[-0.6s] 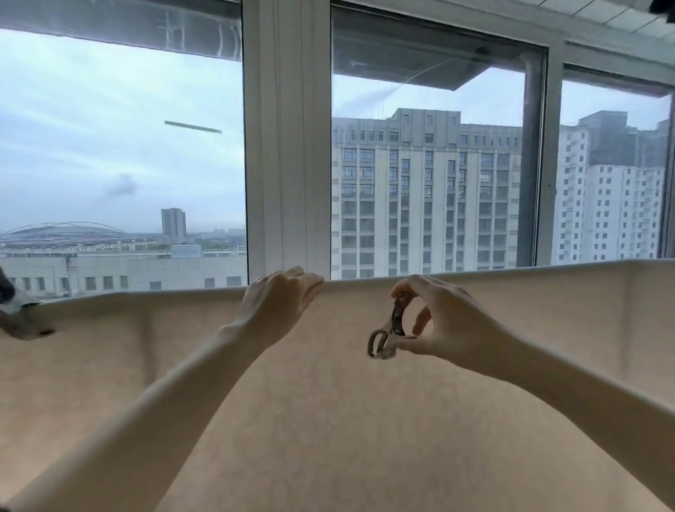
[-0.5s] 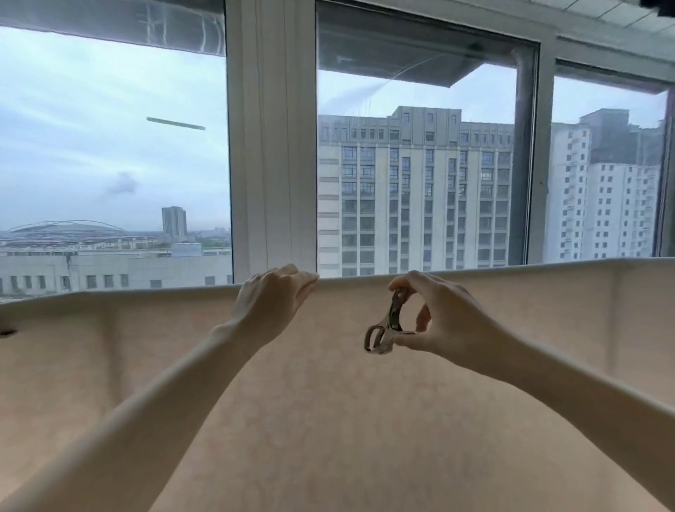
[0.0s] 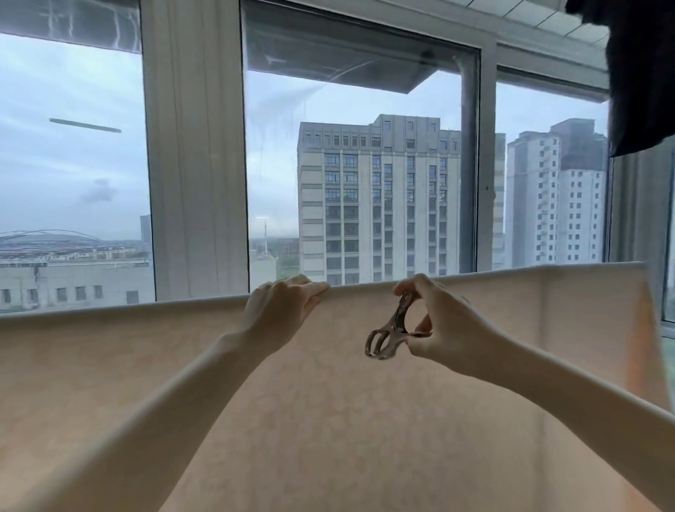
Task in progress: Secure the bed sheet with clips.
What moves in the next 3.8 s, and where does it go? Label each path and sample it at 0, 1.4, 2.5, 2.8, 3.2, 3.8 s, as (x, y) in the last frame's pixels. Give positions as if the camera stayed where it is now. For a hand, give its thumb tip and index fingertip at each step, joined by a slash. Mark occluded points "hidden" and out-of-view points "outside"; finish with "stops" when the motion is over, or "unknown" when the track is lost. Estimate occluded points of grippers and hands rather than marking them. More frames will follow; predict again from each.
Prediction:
metal sheet clip: (392, 334) (639, 263) (604, 253) (590, 256) (588, 256) (619, 253)
left hand: (324, 293)/(329, 280) (563, 264)/(540, 273) (561, 267)/(541, 268) stops
right hand: (401, 341)/(393, 294) (641, 276)/(630, 240) (608, 257)/(591, 229) (596, 261)/(576, 234) (590, 262)/(575, 230) (620, 248)/(610, 223)

